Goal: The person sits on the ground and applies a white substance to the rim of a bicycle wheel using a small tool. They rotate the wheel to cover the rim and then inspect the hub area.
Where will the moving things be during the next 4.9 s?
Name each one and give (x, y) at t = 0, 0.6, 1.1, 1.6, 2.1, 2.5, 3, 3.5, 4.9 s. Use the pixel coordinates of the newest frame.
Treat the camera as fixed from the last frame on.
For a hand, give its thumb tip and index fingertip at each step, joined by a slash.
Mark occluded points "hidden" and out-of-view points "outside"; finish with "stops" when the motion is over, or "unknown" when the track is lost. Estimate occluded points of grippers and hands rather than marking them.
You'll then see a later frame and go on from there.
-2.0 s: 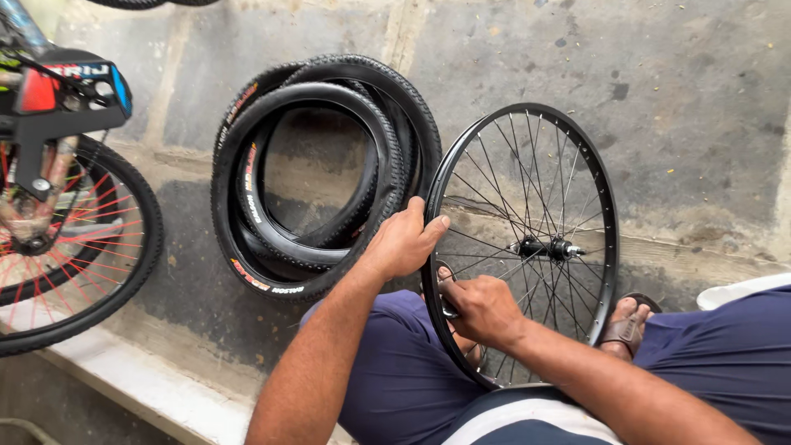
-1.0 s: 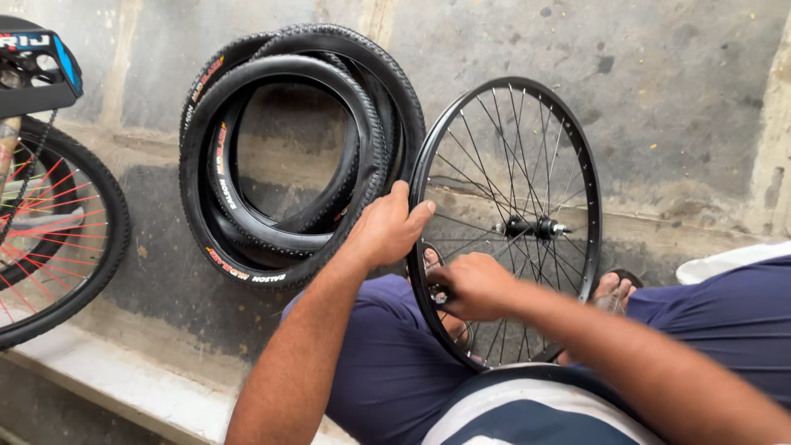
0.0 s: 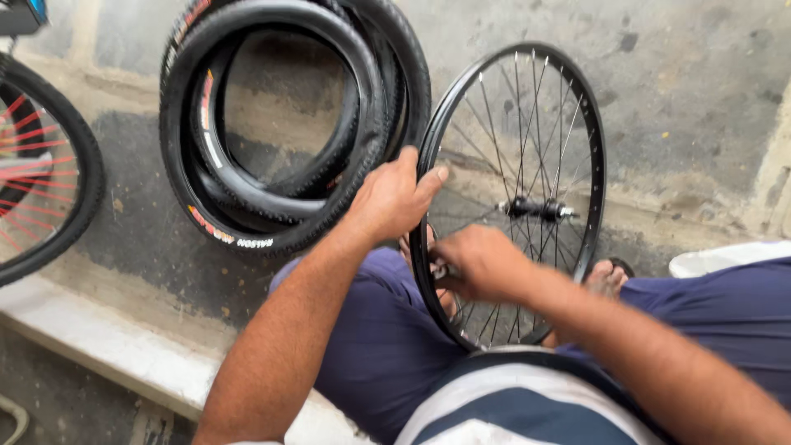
small round silver spoke wrench: (439, 269) (438, 262) (441, 266) (439, 268) (438, 268) (440, 272) (438, 255) (438, 260) (434, 252)
left hand: (442, 171)/(413, 171) (442, 170)/(412, 175) (443, 173)/(414, 174) (442, 173)/(413, 176) (440, 173)/(410, 176) (445, 153)/(422, 131) (443, 185)/(420, 183) (438, 186)/(410, 179) (441, 156)/(413, 172)
right hand: (441, 287)/(437, 265) (440, 280)/(432, 250) (448, 282)/(431, 257) (448, 287)/(453, 268) (445, 290)/(432, 258) (448, 283)/(441, 270) (444, 267)/(440, 254) (432, 278)/(431, 248) (428, 258)/(429, 248)

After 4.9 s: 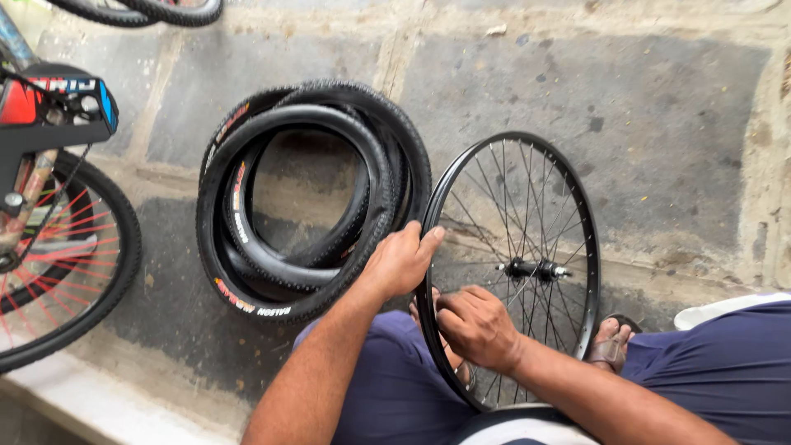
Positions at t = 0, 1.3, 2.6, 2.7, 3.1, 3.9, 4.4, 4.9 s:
right hand: (436, 321)/(435, 311) (440, 336)/(423, 316) (444, 328)/(446, 315) (446, 336)/(440, 318) (439, 333)/(451, 318) (449, 316)/(444, 305) (459, 326)/(448, 299) (437, 324)/(430, 303)

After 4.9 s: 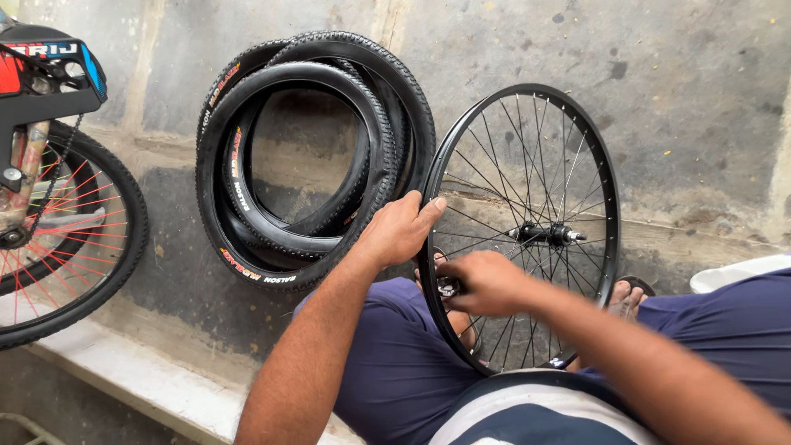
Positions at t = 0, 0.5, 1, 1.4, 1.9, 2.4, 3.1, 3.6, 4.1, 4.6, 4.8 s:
small round silver spoke wrench: (447, 288) (450, 284) (451, 285) (448, 288) (451, 289) (452, 289) (448, 289) (454, 294) (466, 281) (452, 291) (453, 293)
left hand: (442, 200)/(415, 221) (443, 195)/(421, 221) (442, 199)/(418, 224) (444, 202)/(418, 225) (442, 202)/(418, 227) (446, 199)/(422, 213) (444, 199)/(421, 211) (455, 187)/(435, 175) (449, 206)/(423, 213) (448, 201)/(422, 215) (446, 196)/(422, 215)
right hand: (438, 292)/(431, 271) (453, 307)/(454, 284) (451, 295)/(448, 270) (457, 302)/(454, 280) (451, 306)/(439, 279) (459, 300)/(445, 274) (442, 287)/(440, 270) (451, 312)/(448, 288) (469, 300)/(469, 285) (450, 304)/(452, 284) (448, 301)/(434, 274)

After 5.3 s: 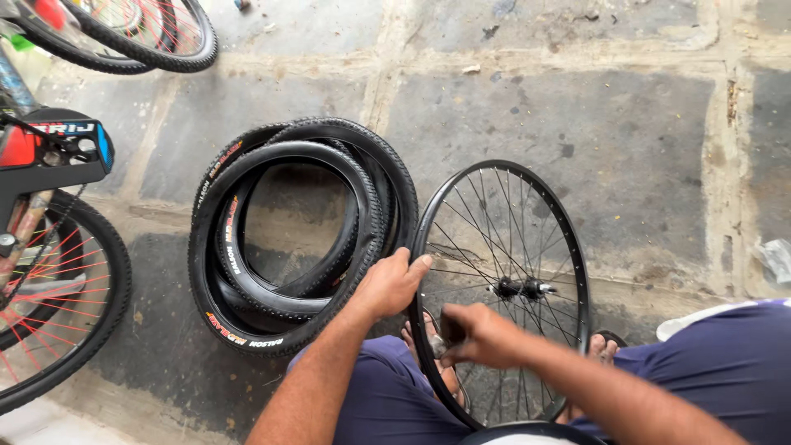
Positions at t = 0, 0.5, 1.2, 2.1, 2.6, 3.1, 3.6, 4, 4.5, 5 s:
small round silver spoke wrench: (439, 347) (440, 352) (439, 353) (445, 354) (441, 355) (442, 352) (452, 330) (437, 340) stops
right hand: (437, 358)/(431, 339) (438, 353)/(441, 338) (442, 366)/(427, 345) (449, 371)/(445, 348) (445, 369)/(432, 346) (448, 368)/(446, 351) (461, 350)/(458, 335) (444, 350)/(434, 336) (443, 357)/(445, 341) (444, 344)/(444, 329)

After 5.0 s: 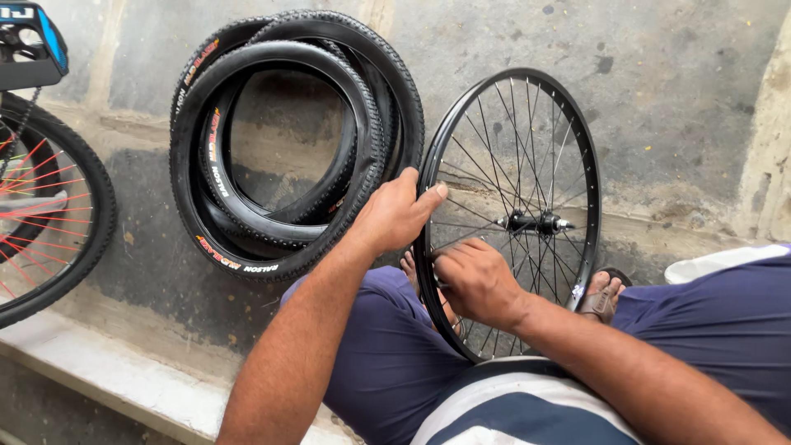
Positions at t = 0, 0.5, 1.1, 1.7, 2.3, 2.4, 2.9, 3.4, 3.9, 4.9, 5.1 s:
small round silver spoke wrench: (439, 277) (444, 281) (443, 278) (439, 281) (446, 283) (440, 282) (442, 275) (464, 301) (442, 284) stops
right hand: (446, 276)/(448, 261) (440, 296)/(427, 266) (444, 290)/(447, 267) (441, 294)/(441, 274) (447, 303)/(440, 276) (445, 294)/(435, 269) (441, 291)/(441, 270) (474, 308)/(471, 294) (449, 289)/(438, 276) (458, 299)/(445, 274) (439, 310)/(431, 290)

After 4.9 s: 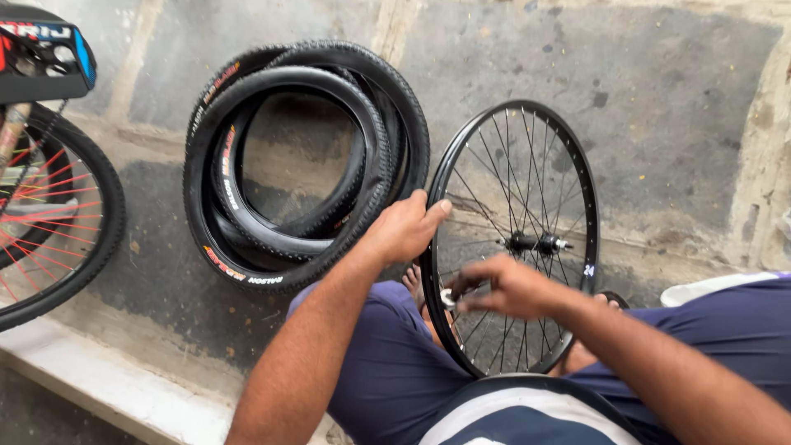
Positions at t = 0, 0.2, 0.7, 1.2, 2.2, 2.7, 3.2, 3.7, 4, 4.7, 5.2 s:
black spoked bicycle wheel without tire: (514, 244) (515, 243) (515, 240) (514, 240) (510, 249) (511, 251) (519, 196) (567, 166) (582, 183) (600, 175) (561, 245)
small round silver spoke wrench: (447, 298) (448, 301) (445, 309) (451, 292) (464, 257) (487, 263) hidden hidden hidden hidden hidden
left hand: (448, 202)/(421, 212) (447, 206)/(420, 215) (446, 205)/(420, 213) (446, 204)/(420, 215) (466, 178)/(450, 202) (480, 167)/(467, 210) (480, 190)/(457, 193) (610, 150)/(559, 159) (589, 132)/(576, 161) (616, 148)/(633, 159) (576, 208)/(605, 213)
right hand: (460, 315)/(448, 291) (442, 325)/(433, 306) (445, 310)/(435, 281) (445, 313)/(446, 298) (461, 274)/(460, 255) (473, 253)/(476, 237) (428, 231)/(432, 197) (493, 202)/(503, 170) (543, 185)/(556, 160) (588, 159)/(606, 146) (571, 253)/(569, 199)

